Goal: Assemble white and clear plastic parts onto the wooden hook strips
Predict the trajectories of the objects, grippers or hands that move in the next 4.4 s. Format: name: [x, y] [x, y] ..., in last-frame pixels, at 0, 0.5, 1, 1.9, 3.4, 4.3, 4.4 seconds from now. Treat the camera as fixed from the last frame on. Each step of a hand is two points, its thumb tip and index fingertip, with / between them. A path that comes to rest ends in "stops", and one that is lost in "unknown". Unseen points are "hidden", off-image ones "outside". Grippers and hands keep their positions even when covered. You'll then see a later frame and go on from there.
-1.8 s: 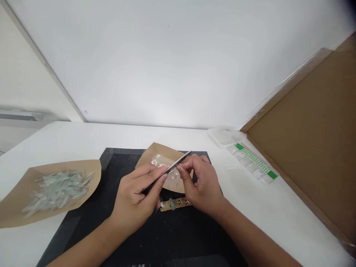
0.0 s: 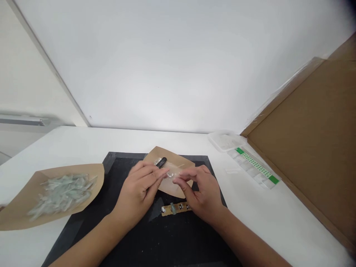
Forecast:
clear plastic nail tip: [173, 178] [177, 183] [176, 189] [182, 199] [181, 205] hidden hidden
left hand: [161, 175]/[172, 171] [173, 185]/[178, 183] [177, 188]/[178, 191] [177, 197]/[172, 196] [178, 220]/[181, 212] [184, 211]/[182, 213] [184, 212]/[183, 212]
right hand: [176, 178]/[180, 176] [175, 185]/[180, 183] [178, 194]/[180, 189] [187, 217]/[186, 201] [180, 215]/[180, 199] [188, 214]/[186, 194] [189, 214]/[188, 195]

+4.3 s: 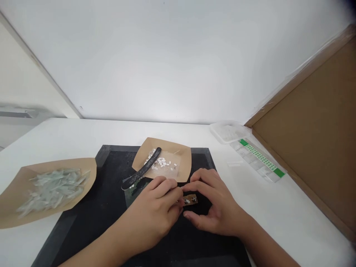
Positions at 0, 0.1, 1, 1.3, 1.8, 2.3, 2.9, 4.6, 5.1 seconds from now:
left hand: [182, 208]/[179, 209] [182, 209]/[181, 209] [183, 206]/[183, 208] [180, 204]/[183, 203] [175, 199]/[175, 201] [158, 178]/[174, 168] [153, 175]/[160, 167] [151, 178]/[156, 166] unknown
right hand: [185, 212]/[184, 190] [187, 212]/[185, 191] [190, 208]/[187, 190] [193, 203]/[189, 188] [192, 189]/[193, 192] [210, 165]/[198, 156] [196, 185]/[196, 191] [82, 174]/[80, 175] [82, 177]/[82, 168]

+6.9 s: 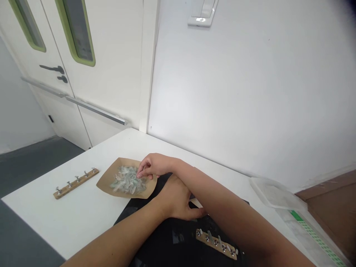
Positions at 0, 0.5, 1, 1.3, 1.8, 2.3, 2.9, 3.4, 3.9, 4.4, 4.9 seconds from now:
black nail file: hidden [193, 195] [196, 197] [198, 197] [210, 195] [223, 213] [222, 209] [219, 206] stops
clear plastic nail tip: [138, 176] [146, 172] [220, 205] [228, 218] [225, 212] [230, 208] [223, 208] [219, 207] [219, 209] [225, 202] [226, 197]
left hand: [206, 208]/[202, 193] [201, 202]/[200, 187] [200, 201]/[197, 197] [199, 197]/[199, 190] [207, 199]/[206, 197] [225, 219]/[225, 210] [220, 212]/[225, 213] [219, 209]/[224, 212] [216, 206]/[219, 218] [218, 209]/[222, 213] [219, 207]/[221, 216]
right hand: [138, 183]/[139, 178] [147, 173]/[148, 175] [221, 200]/[226, 209] [232, 214]/[235, 226] [228, 212]/[229, 217] [235, 210]/[235, 217] [229, 206]/[231, 218] [227, 203]/[230, 216] [225, 203]/[228, 217] [227, 202]/[232, 217] [229, 200]/[234, 216]

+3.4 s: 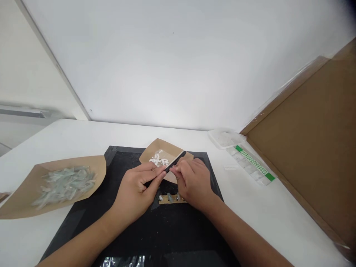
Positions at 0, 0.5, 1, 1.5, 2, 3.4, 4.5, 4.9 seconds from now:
black nail file: [165, 170] [166, 169] [168, 169] [167, 167] [168, 170] [168, 162] [169, 167] [168, 171]
clear plastic nail tip: [170, 169] [169, 171] [175, 162] [175, 158] [174, 165] [181, 160] [180, 164] [176, 168]
left hand: [166, 173]/[173, 172] [164, 171]/[169, 180] [166, 172]/[172, 174] [166, 171]/[170, 177] [167, 171]/[173, 171] [162, 170]/[167, 159] [166, 173]/[173, 164] [167, 175]/[176, 170]
right hand: [176, 163]/[181, 173] [174, 164]/[179, 174] [176, 162]/[183, 173] [177, 160]/[184, 171] [178, 160]/[185, 171] [184, 161]/[187, 166] [184, 166]/[184, 168] [183, 167]/[183, 175]

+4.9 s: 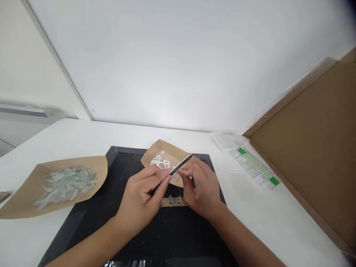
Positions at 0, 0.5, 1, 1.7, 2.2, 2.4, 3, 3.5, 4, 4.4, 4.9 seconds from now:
black nail file: [170, 174] [169, 174] [168, 173] [168, 173] [168, 173] [167, 172] [169, 170] [154, 157] [165, 158] stops
clear plastic nail tip: [179, 171] [177, 171] [174, 172] [174, 171] [174, 172] [174, 171] [176, 168] [188, 163] [204, 188] [197, 201] [196, 199]
left hand: [169, 178]/[178, 173] [167, 178]/[178, 172] [167, 178]/[177, 171] [167, 177]/[177, 171] [167, 176]/[176, 173] [168, 176]/[176, 175] [167, 175]/[175, 171] [153, 161]/[156, 154] [157, 166]/[164, 159] [160, 167]/[167, 159] [161, 166]/[166, 158]
right hand: [185, 170]/[186, 178] [184, 168]/[185, 176] [181, 169]/[183, 176] [180, 168]/[183, 175] [180, 168]/[183, 175] [180, 166]/[183, 174] [181, 168]/[183, 176] [192, 167]/[190, 161] [201, 192]/[203, 185] [191, 209]/[199, 200] [189, 208]/[198, 199]

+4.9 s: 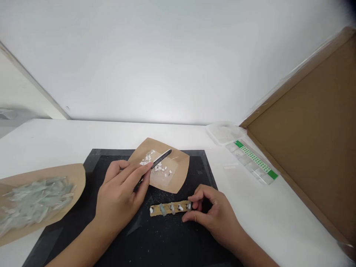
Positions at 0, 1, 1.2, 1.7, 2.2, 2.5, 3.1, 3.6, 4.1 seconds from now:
black nail file: [151, 166] [150, 168] [150, 168] [149, 168] [149, 168] [149, 168] [148, 169] [143, 174] [137, 178]
clear plastic nail tip: [189, 205] [189, 206] [188, 208] [187, 206] [187, 205] [187, 206] [186, 207] [186, 206] [188, 214]
left hand: [147, 173]/[152, 163] [146, 174]/[150, 165] [146, 174]/[149, 165] [146, 173]/[149, 164] [146, 173]/[149, 164] [145, 174]/[149, 164] [145, 173]/[149, 165] [136, 171]/[147, 161] [124, 178]/[145, 157]
right hand: [181, 217]/[192, 205] [189, 217]/[190, 213] [189, 215]/[191, 216] [190, 211]/[189, 211] [191, 207]/[190, 211] [190, 205]/[193, 215] [190, 207]/[192, 218] [189, 209]/[188, 212] [199, 210]/[193, 208]

